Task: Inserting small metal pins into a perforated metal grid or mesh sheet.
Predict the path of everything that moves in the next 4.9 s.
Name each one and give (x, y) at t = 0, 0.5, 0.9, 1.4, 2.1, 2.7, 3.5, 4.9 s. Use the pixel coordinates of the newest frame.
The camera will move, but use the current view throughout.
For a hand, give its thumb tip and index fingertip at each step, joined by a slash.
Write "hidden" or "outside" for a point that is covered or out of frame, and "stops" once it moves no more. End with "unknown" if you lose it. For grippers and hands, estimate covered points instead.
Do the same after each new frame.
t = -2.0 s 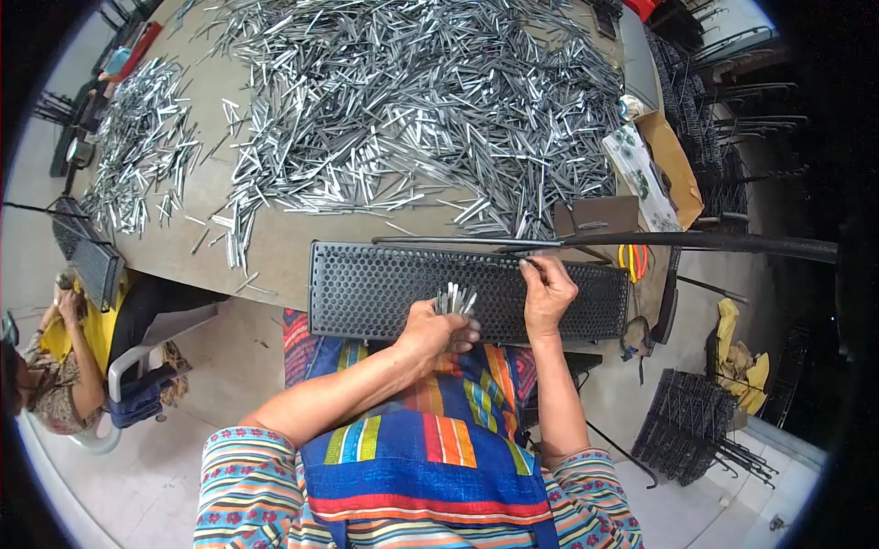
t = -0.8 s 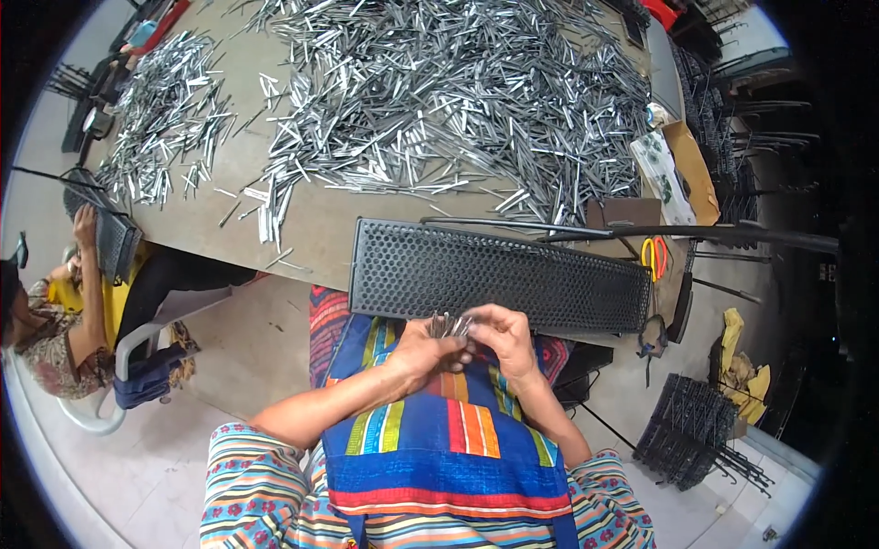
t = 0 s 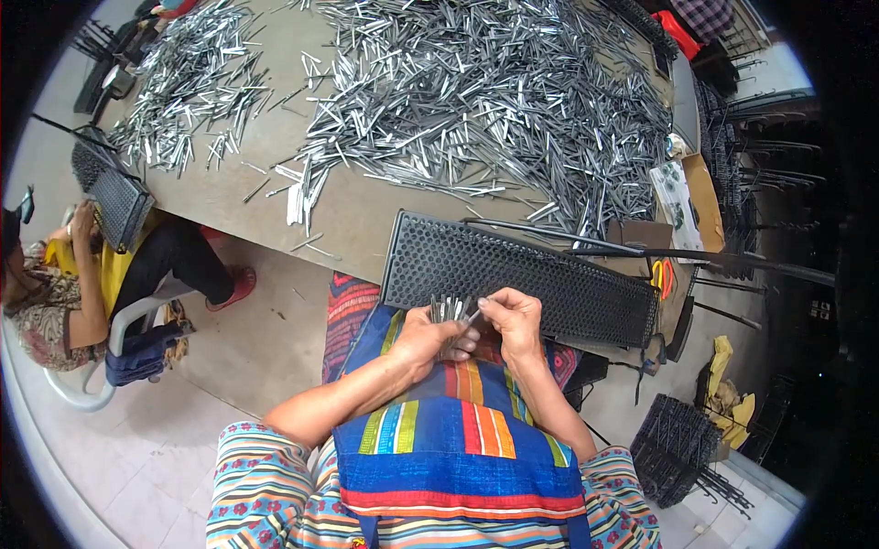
bundle of thin metal pins: (449, 312) (438, 308) (434, 307) (408, 291) (402, 287) (400, 284) stops
single thin metal pin: hidden hidden (457, 312) (447, 286) (429, 228) (431, 227) hidden hidden
left hand: (465, 324)/(470, 320) (456, 323)/(461, 316) (452, 315)/(455, 309) (425, 302)/(427, 298) (419, 295)/(419, 289) (416, 293)/(419, 286) (416, 289)/(415, 285) (411, 282)/(413, 277)
right hand: (479, 303)/(484, 309) (497, 296)/(502, 295) (458, 309)/(462, 307) (463, 272)/(462, 269) (436, 229)/(434, 222) (438, 231)/(437, 225) (420, 227)/(419, 224) (428, 227)/(425, 223)

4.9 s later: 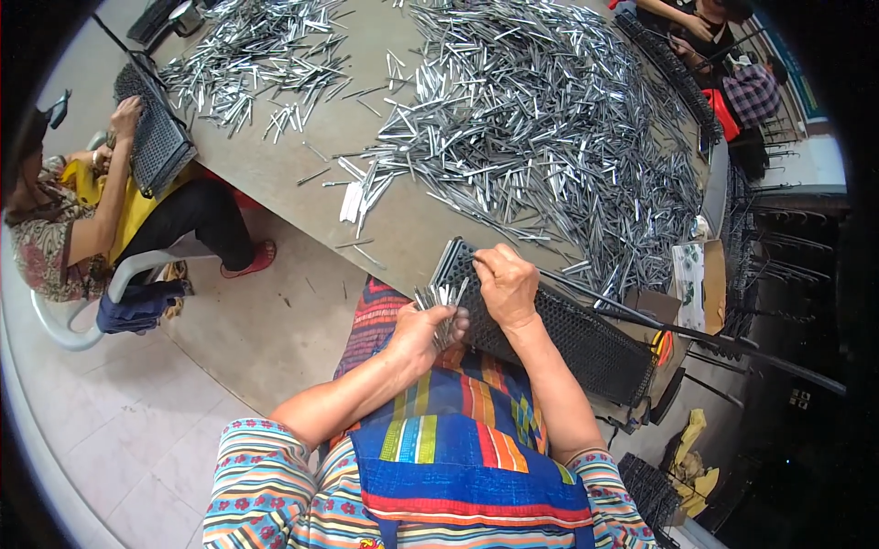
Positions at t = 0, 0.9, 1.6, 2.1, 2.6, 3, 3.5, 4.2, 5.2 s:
bundle of thin metal pins: (441, 301) (424, 295) (424, 301) (425, 299) (429, 304) (442, 316) (441, 310) (446, 303) (444, 302)
single thin metal pin: hidden (471, 299) (479, 255) hidden hidden hidden hidden hidden hidden
left hand: (452, 308)/(454, 303) (440, 302)/(446, 299) (439, 311)/(440, 304) (439, 309)/(440, 303) (445, 315)/(447, 309) (456, 329)/(461, 325) (453, 321)/(454, 315) (463, 315)/(468, 311) (458, 311)/(461, 305)
right hand: (483, 260)/(481, 255) (484, 297)/(485, 293) (485, 259)/(487, 256) (491, 261)/(490, 257) (480, 290)/(484, 281) (474, 307)/(475, 304) (483, 259)/(487, 255) (464, 301)/(464, 299) (486, 267)/(489, 262)

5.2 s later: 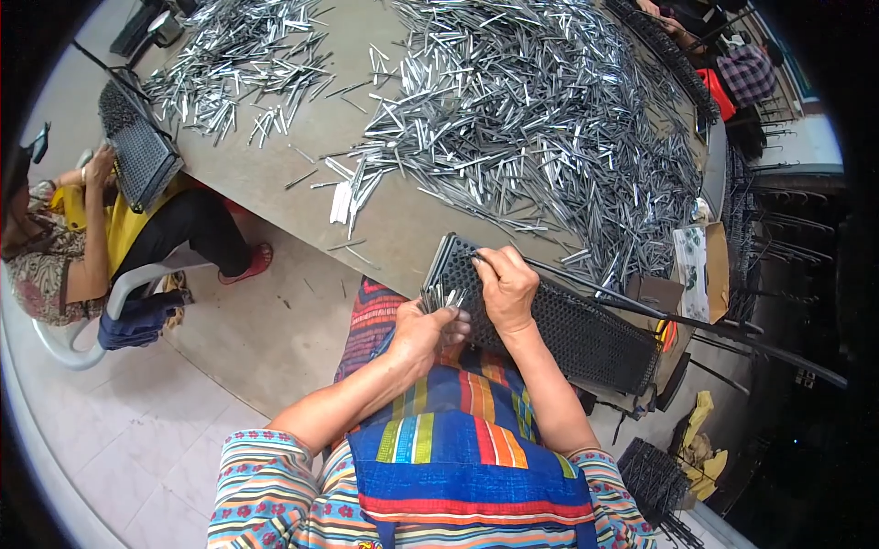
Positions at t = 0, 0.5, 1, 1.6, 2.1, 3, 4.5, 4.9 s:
bundle of thin metal pins: (441, 301) (441, 299) (447, 305) (447, 314) (458, 338) (459, 326) (463, 326) (474, 361)
single thin metal pin: hidden hidden hidden hidden hidden hidden (504, 304) (530, 277)
left hand: (455, 310)/(458, 303) (459, 307)/(462, 301) (464, 312)/(468, 308) (459, 326)/(465, 322) (469, 351)/(471, 345) (470, 338)/(477, 333) (477, 335)/(484, 328) (475, 375)/(487, 368)
right hand: (482, 263)/(484, 258) (476, 290)/(475, 292) (479, 296)/(479, 294) (511, 277)/(512, 277) (496, 268)/(499, 264) (517, 275)/(518, 273) (518, 294)/(519, 293) (531, 279)/(537, 280)

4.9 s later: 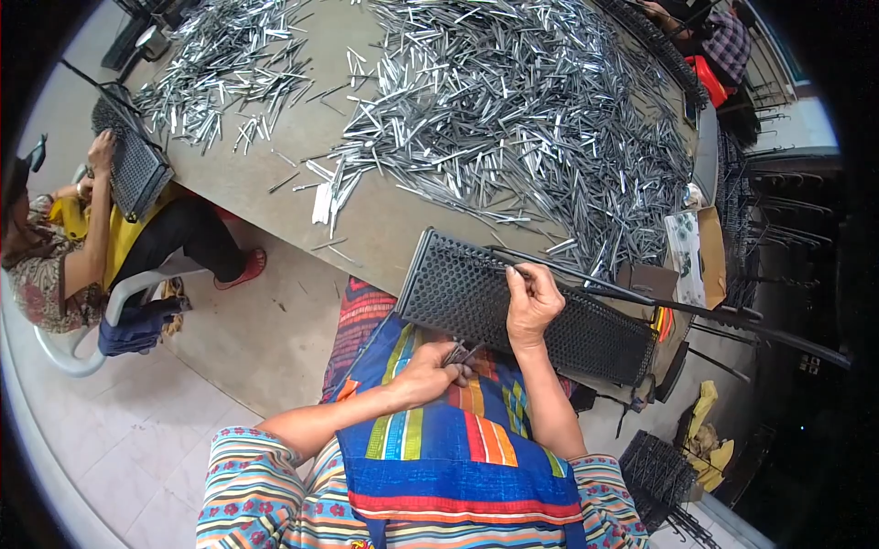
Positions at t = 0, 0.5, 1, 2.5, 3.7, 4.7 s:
bundle of thin metal pins: (459, 354) (457, 329) (453, 322) (469, 308) (475, 312) (477, 314)
left hand: (461, 369)/(472, 361) (462, 342)/(468, 336) (464, 331)/(466, 324) (481, 318)/(483, 309) (484, 324)/(486, 316) (485, 326)/(486, 317)
right hand: (513, 270)/(519, 270) (504, 271)/(510, 267) (502, 269)/(506, 260) (525, 272)/(529, 271) (531, 278)/(533, 277) (529, 280)/(532, 276)

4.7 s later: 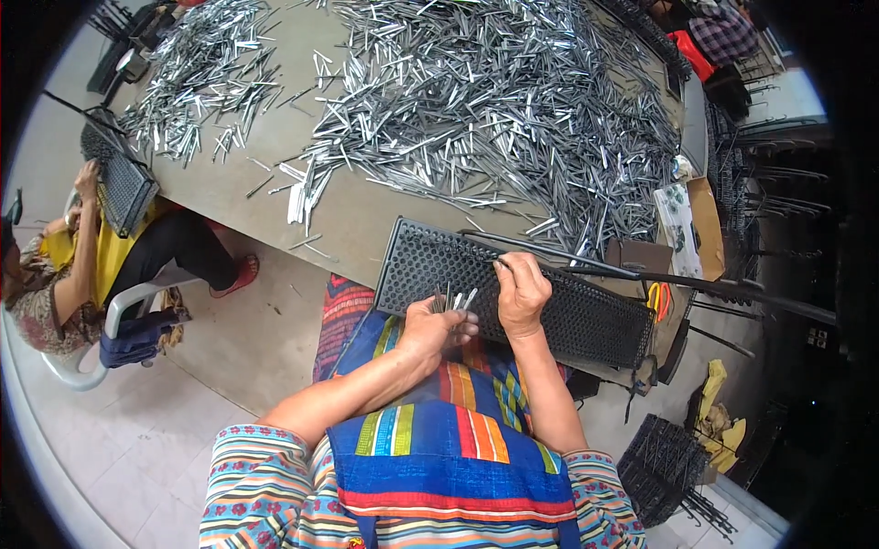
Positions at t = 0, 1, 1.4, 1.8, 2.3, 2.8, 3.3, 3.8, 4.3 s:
single thin metal pin: hidden hidden (479, 297) (497, 283) (505, 255) (493, 256) hidden hidden hidden
left hand: (463, 313)/(464, 304) (463, 310)/(463, 302) (474, 313)/(475, 307) (469, 310)/(470, 302) (470, 308)/(471, 299) (470, 311)/(470, 300) (469, 308)/(470, 299) (473, 303)/(477, 299) (481, 311)/(484, 307)
right hand: (504, 263)/(506, 258) (491, 293)/(492, 288) (486, 294)/(484, 292) (512, 275)/(512, 272) (508, 257)/(512, 251) (500, 259)/(503, 255) (495, 265)/(500, 258) (495, 288)/(498, 290) (487, 299)/(488, 298)

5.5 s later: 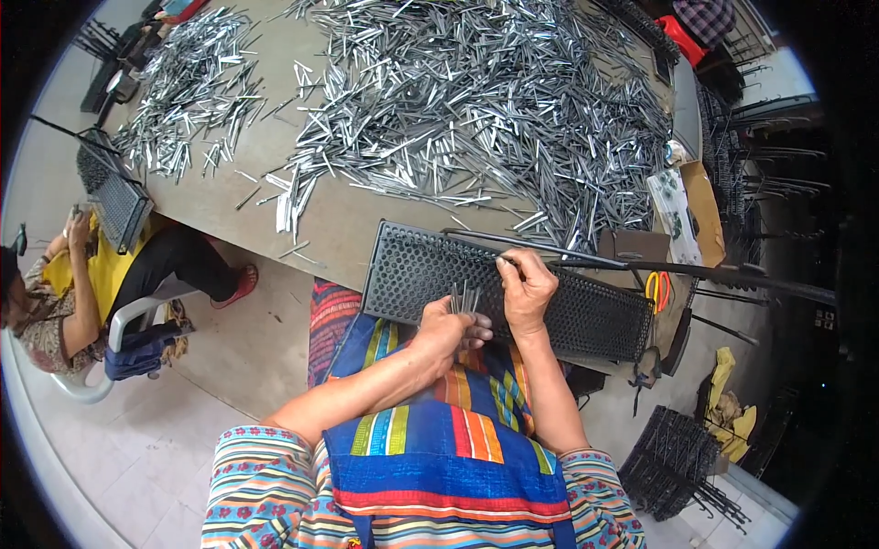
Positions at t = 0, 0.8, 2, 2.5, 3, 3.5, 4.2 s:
single thin metal pin: hidden hidden (497, 294) (512, 264) hidden hidden hidden
single thin metal pin: hidden hidden hidden hidden hidden (503, 295) (539, 266)
left hand: (472, 319)/(473, 304) (470, 312)/(470, 302) (471, 305)/(477, 306) (476, 315)/(479, 307) (476, 309)/(480, 304) (490, 316)/(496, 316) (475, 306)/(483, 302)
right hand: (504, 259)/(507, 257) (496, 263)/(496, 255) (511, 285)/(512, 283) (517, 268)/(519, 264) (506, 273)/(510, 269) (518, 282)/(519, 283) (541, 270)/(546, 267)

